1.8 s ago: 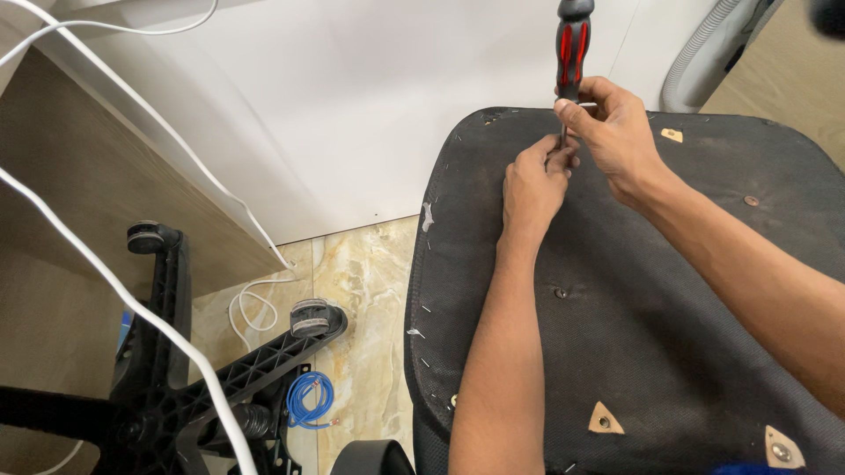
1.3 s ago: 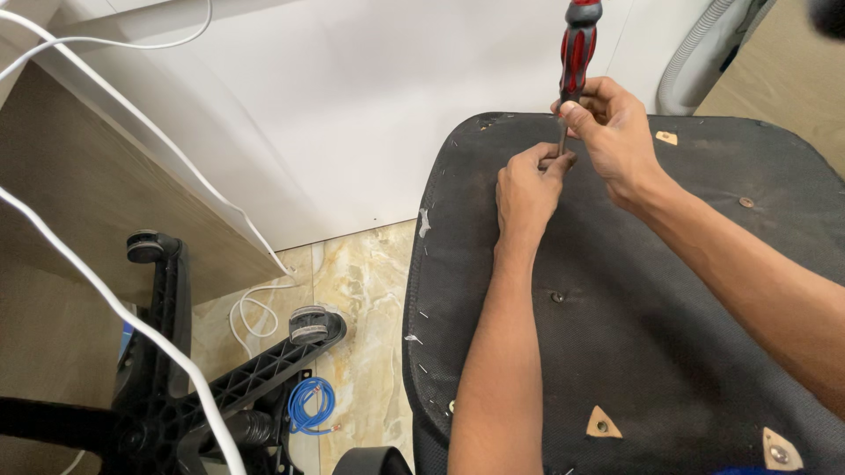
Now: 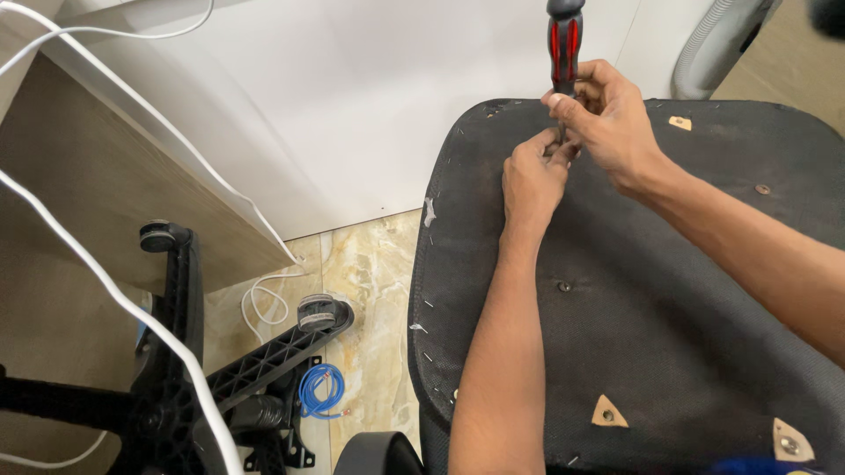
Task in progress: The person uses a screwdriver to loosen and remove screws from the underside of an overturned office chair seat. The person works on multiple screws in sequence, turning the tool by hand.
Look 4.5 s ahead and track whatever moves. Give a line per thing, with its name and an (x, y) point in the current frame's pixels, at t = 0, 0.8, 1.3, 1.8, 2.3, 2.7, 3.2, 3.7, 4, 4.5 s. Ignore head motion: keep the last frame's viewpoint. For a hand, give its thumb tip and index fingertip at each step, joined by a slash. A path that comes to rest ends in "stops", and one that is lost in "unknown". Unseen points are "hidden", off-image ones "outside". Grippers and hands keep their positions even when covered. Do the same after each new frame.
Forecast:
red and black screwdriver: (564, 71) (561, 73) (576, 74) (577, 73) (575, 74) (577, 74) (586, 74) (587, 76) (587, 79) (585, 87)
right hand: (551, 100)/(559, 84) (555, 106)/(552, 86) (558, 109)/(573, 86) (571, 101)/(565, 90) (569, 105)/(563, 92) (569, 104)/(568, 89) (575, 101)/(575, 88) (574, 104)/(574, 89) (576, 102)/(576, 91) (575, 105)/(577, 96)

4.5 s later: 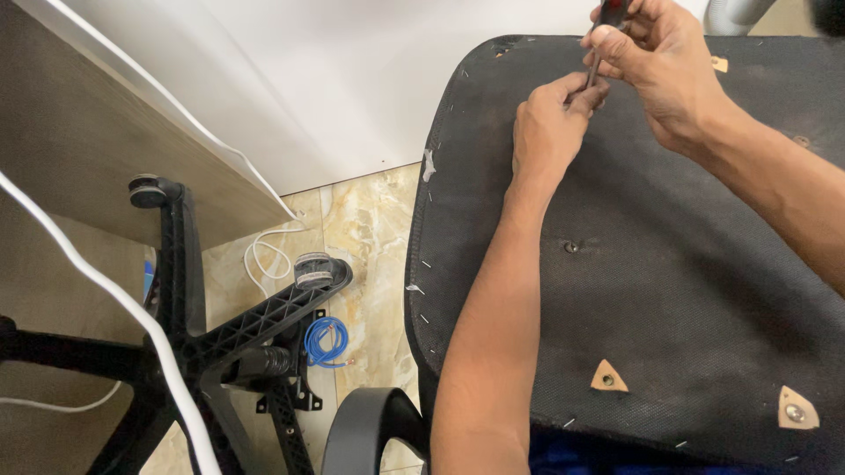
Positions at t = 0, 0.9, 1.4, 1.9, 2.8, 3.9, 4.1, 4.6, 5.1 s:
right hand: (599, 35)/(602, 25) (593, 44)/(612, 28) (585, 43)/(610, 30) (589, 46)/(613, 29) (587, 44)/(601, 48) (582, 50)/(598, 47) (583, 48)/(596, 50) (584, 41)/(601, 21) (586, 42)/(603, 25)

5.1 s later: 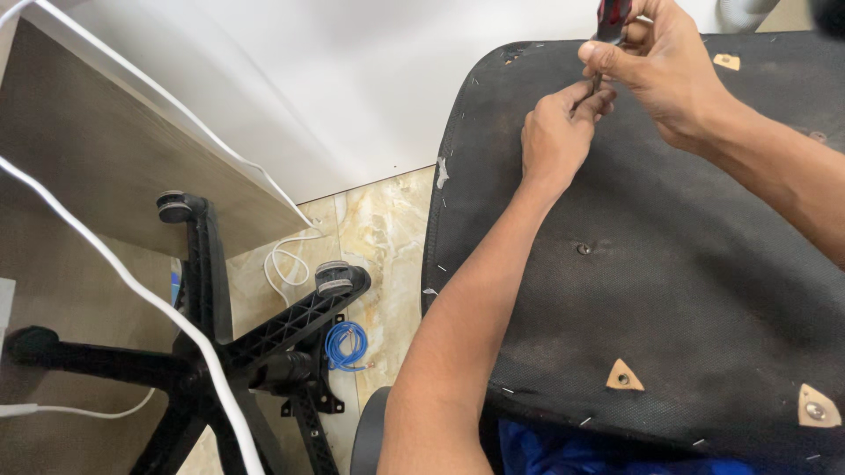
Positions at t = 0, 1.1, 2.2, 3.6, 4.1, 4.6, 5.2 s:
red and black screwdriver: (610, 24) (607, 26) (616, 21) (645, 4) (587, 21) (590, 7) outside
left hand: (607, 93)/(611, 96) (606, 93)/(610, 95) (608, 94)/(603, 85) (601, 97)/(611, 87) (596, 83)/(600, 87) (594, 87)/(605, 71) (595, 86)/(602, 64)
right hand: (592, 49)/(608, 32) (589, 50)/(607, 37) (593, 46)/(606, 26) (612, 47)/(610, 23) (598, 53)/(585, 39) (597, 42)/(571, 30) (595, 37)/(575, 28)

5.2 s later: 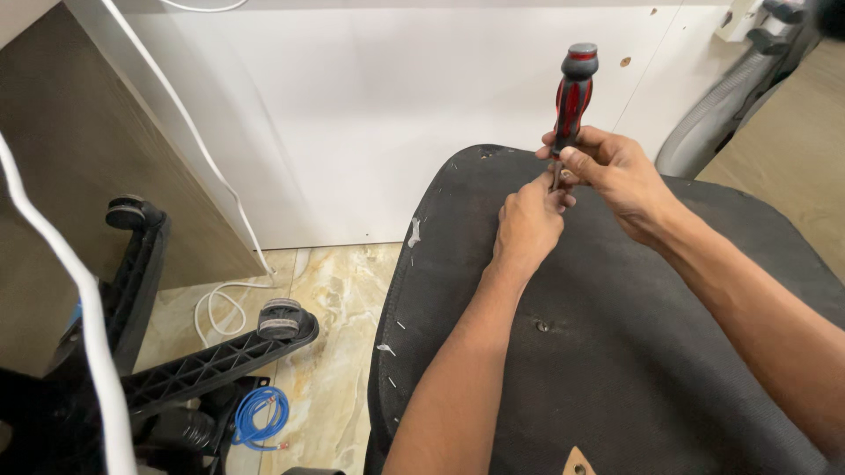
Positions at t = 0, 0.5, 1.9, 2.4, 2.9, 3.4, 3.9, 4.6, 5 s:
red and black screwdriver: (568, 125) (577, 136) (592, 125) (576, 131) (589, 133) stops
left hand: (560, 193)/(566, 176) (559, 203)/(564, 182) (564, 192)/(576, 182) (560, 191)/(573, 182) (576, 195)/(568, 191) (564, 192)/(573, 187) (563, 197)/(570, 195) stops
right hand: (563, 154)/(548, 145) (558, 159)/(553, 142) (580, 150)/(577, 137) (573, 153)/(571, 140) (567, 155)/(570, 140) (576, 154)/(573, 140) (571, 156)/(572, 139) (575, 157)/(574, 144) (571, 160)/(570, 149)

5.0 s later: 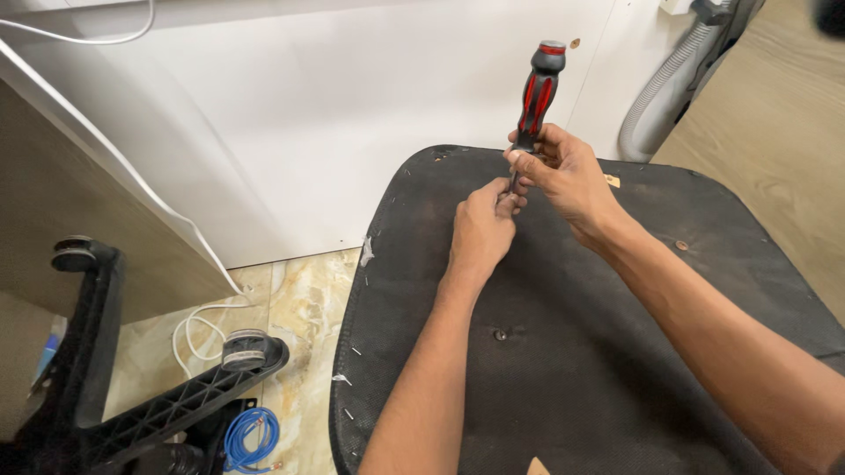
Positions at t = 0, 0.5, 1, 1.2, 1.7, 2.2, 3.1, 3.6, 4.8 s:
red and black screwdriver: (529, 127) (532, 128) (537, 129) (536, 129) (525, 128) (508, 133) (511, 138) (518, 140) (512, 122)
right hand: (512, 156)/(511, 145) (517, 151)/(511, 141) (520, 152)/(516, 141) (516, 152)/(514, 141) (513, 152)/(515, 148) (510, 152)/(498, 151) (497, 162)/(513, 147) (496, 158)/(492, 148) (498, 150)/(494, 142)

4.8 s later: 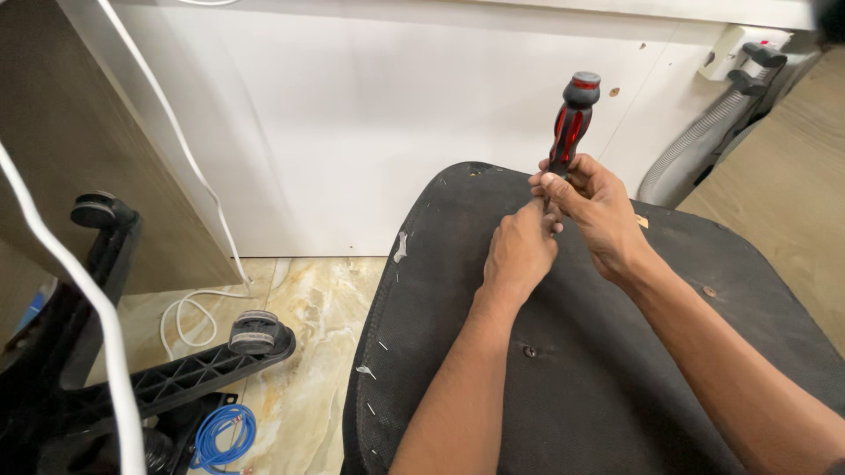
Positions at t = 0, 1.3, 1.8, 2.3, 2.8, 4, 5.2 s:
red and black screwdriver: (562, 153) (557, 157) (573, 156) (573, 153) (571, 155) (576, 161) (590, 163)
right hand: (548, 177)/(542, 169) (542, 183)/(528, 170) (545, 181)/(553, 170) (555, 178)/(548, 165) (550, 179)/(545, 166) (549, 183)/(549, 169) (560, 185)/(560, 171)

